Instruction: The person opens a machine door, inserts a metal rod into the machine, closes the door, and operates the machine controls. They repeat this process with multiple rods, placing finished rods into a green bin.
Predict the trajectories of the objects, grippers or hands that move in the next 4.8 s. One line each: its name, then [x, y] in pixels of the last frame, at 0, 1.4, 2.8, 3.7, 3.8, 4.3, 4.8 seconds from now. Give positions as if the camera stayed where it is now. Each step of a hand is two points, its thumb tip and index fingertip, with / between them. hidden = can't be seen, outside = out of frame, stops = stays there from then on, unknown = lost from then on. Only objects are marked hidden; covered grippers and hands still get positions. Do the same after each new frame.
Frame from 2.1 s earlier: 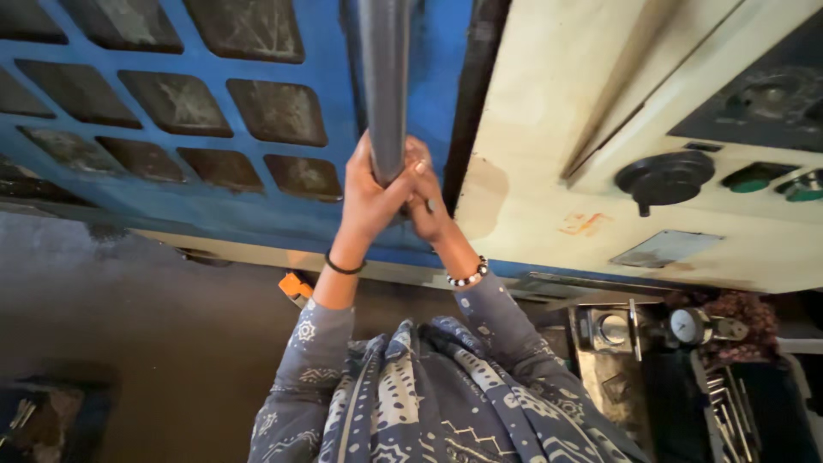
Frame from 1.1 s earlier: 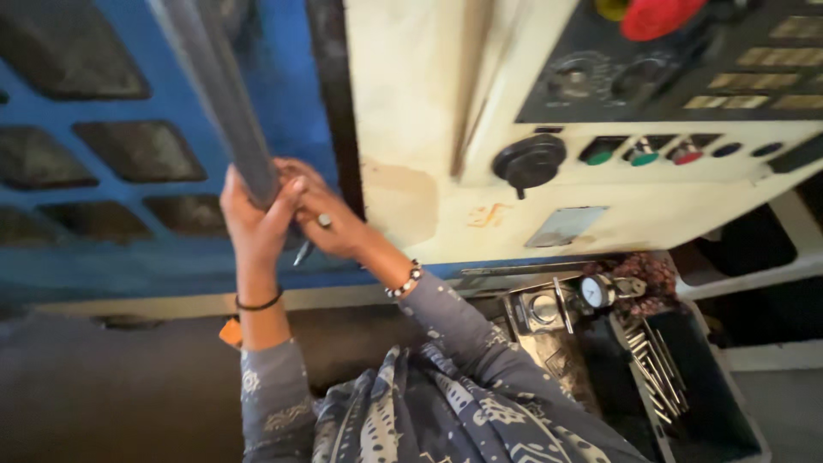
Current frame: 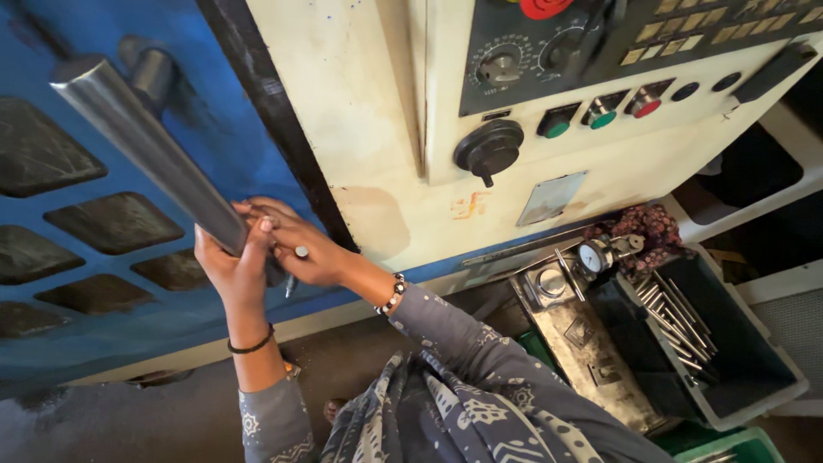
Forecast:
blue sliding machine door with grid windows: [129, 212] [129, 212] [129, 235] [34, 256] [16, 262] outside outside
steel rod: [294, 273] [302, 267] [307, 258] [210, 265] [198, 270] [99, 301] [78, 310]
left hand: [265, 220]/[241, 210] [280, 215]/[253, 200] [278, 215]/[253, 201] [175, 245]/[146, 232] [154, 252]/[125, 241] [48, 276]/[23, 275] [18, 287]/outside
right hand: [281, 250]/[239, 219] [285, 241]/[253, 217] [275, 238]/[245, 211] [178, 253]/[163, 242] [174, 264]/[148, 249] [87, 306]/[32, 283] [64, 319]/[35, 302]

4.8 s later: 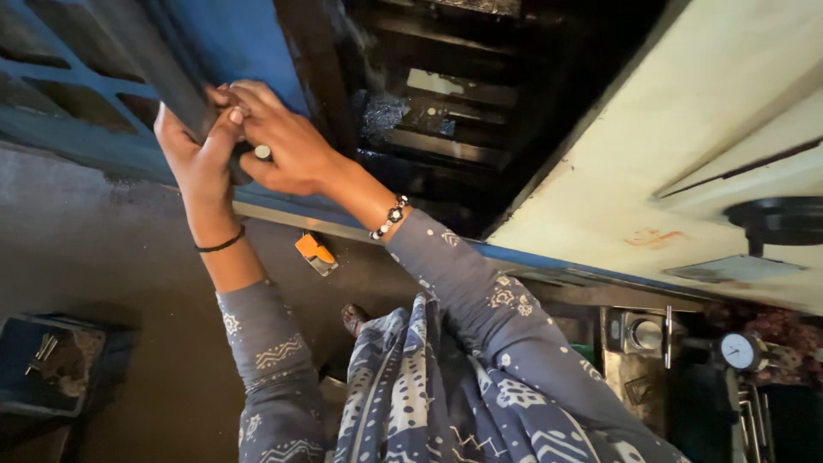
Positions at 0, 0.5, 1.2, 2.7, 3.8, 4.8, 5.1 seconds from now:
blue sliding machine door with grid windows: [103, 77] [166, 78] [317, 50] [383, 112] [288, 148] [289, 166] [299, 164]
steel rod: [262, 154] [312, 173] [454, 205] [452, 213] [525, 212] [533, 215] [531, 206]
left hand: [236, 112]/[220, 100] [295, 127]/[279, 116] [451, 162]/[436, 148] [455, 188]/[432, 161] [509, 206]/[488, 148] [514, 207]/[493, 157] [519, 194]/[491, 142]
right hand: [250, 158]/[233, 129] [302, 176]/[273, 124] [440, 195]/[425, 150] [429, 197]/[415, 166] [525, 188]/[500, 156] [514, 181]/[499, 157] [530, 181]/[507, 148]

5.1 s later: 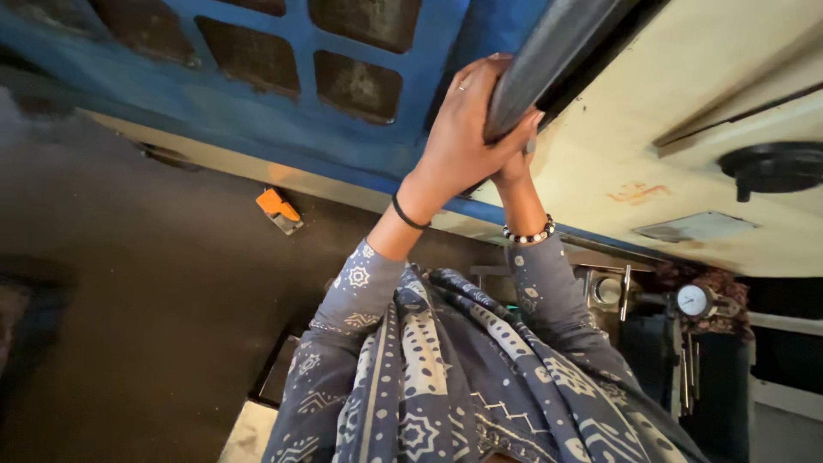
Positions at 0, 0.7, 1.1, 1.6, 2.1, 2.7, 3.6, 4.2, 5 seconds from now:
blue sliding machine door with grid windows: [309, 64] [332, 90] [336, 78] [322, 29] [345, 8] [308, 15] [275, 64] [298, 44] outside
steel rod: [529, 147] [497, 148] [497, 151] [450, 147] [445, 147] [497, 145] [421, 126] [427, 151] [439, 135]
left hand: [535, 118]/[516, 59] [640, 247]/[649, 236] [609, 218]/[612, 212] [566, 202]/[601, 170] [589, 200]/[610, 188] [501, 82]/[553, 46] [407, 71]/[439, 46] [370, 79]/[391, 55] [357, 87]/[329, 81]
right hand: [532, 119]/[510, 86] [499, 123]/[471, 100] [501, 131]/[478, 106] [501, 141]/[481, 105] [493, 125]/[481, 81] [469, 120]/[459, 66] [395, 117]/[391, 74] [442, 121]/[413, 116] [458, 101]/[443, 103]

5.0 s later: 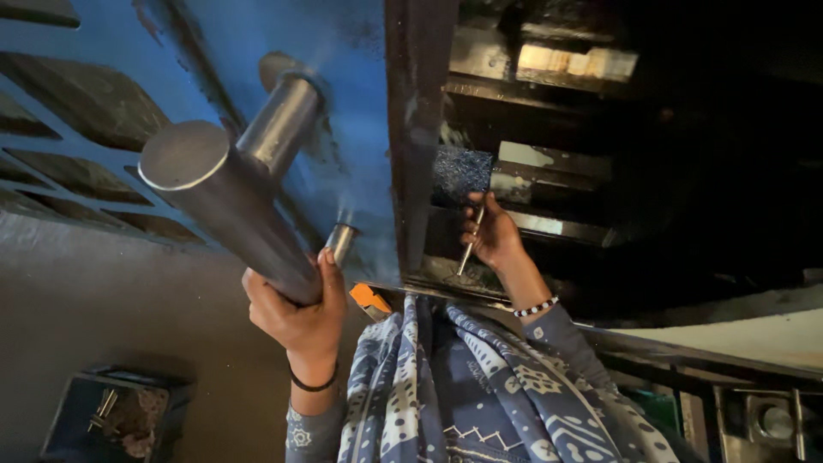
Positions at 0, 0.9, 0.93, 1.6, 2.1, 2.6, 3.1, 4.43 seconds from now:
blue sliding machine door with grid windows: [180, 122] [227, 132] [219, 126] [211, 184] [212, 189] [190, 205] [216, 353] [193, 187]
steel rod: [472, 238] [443, 103] [439, 101] [441, 90] [442, 82] [437, 78] [435, 84] [439, 72]
machined steel rod: hidden [434, 72] [434, 72] [450, 80] [473, 97] [466, 97] [470, 103] [476, 76]
left hand: [325, 249]/[281, 253] [296, 268]/[278, 274] [295, 268]/[277, 274] [271, 296]/[261, 296] [273, 288]/[265, 287] [266, 300]/[242, 309] [268, 353]/[215, 380] [308, 249]/[271, 258]
right hand: [493, 194]/[474, 199] [456, 58]/[437, 68] [454, 58]/[436, 66] [473, 70]/[457, 66] [495, 60]/[465, 83] [452, 75]/[453, 80] [453, 87]/[454, 89] [449, 54]/[459, 59]

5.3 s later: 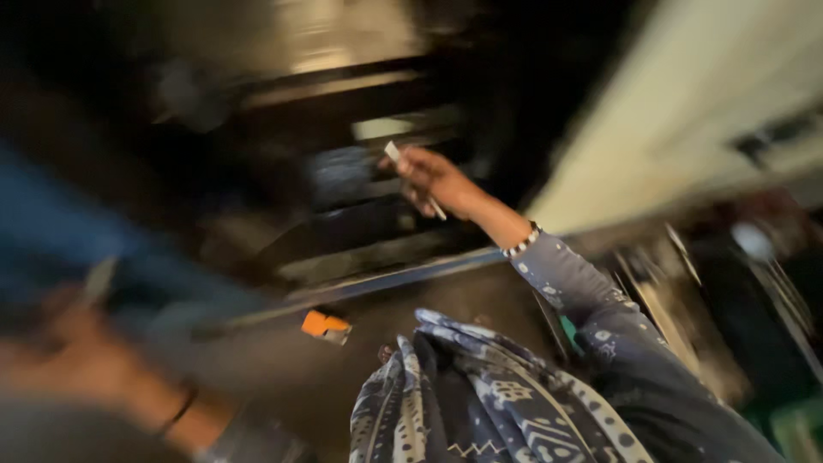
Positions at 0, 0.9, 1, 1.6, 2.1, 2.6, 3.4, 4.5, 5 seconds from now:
blue sliding machine door with grid windows: hidden hidden [395, 243] [458, 225] [471, 222] [483, 221] [489, 216] [440, 224] [455, 222]
machined steel rod: [415, 181] outside [822, 207] [701, 268] [707, 274] [707, 273] [707, 266] [700, 266] [705, 334]
right hand: [401, 166]/[390, 168] outside [808, 221]/[812, 205] [690, 286]/[692, 283] [695, 269]/[705, 262] [691, 269]/[705, 264] [698, 264]/[709, 257] [700, 260]/[712, 250] [679, 321]/[692, 323]

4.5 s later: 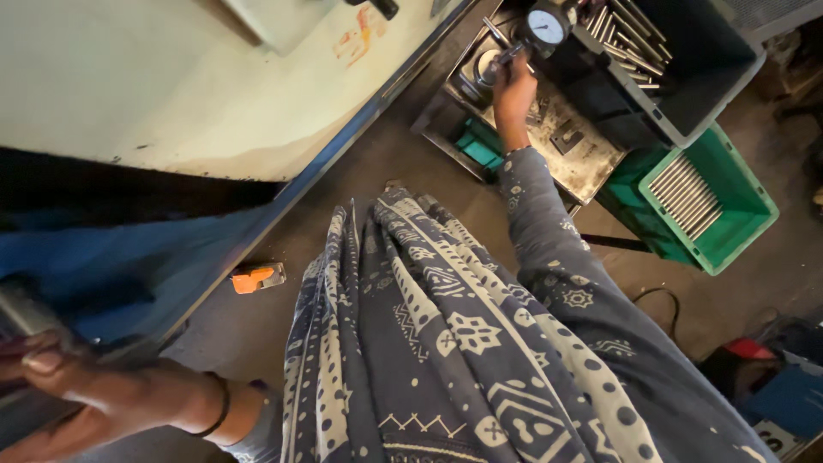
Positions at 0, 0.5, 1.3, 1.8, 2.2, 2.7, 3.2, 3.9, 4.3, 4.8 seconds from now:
blue sliding machine door with grid windows: [90, 283] [99, 274] [115, 260] [115, 260] [115, 260] hidden hidden hidden hidden hidden
machined steel rod: [503, 60] [539, 127] hidden hidden hidden hidden hidden hidden hidden hidden
right hand: [501, 53]/[508, 34] [513, 126]/[526, 120] [422, 116]/[430, 95] [304, 368]/[288, 364] [276, 439]/[274, 446] outside outside outside outside outside

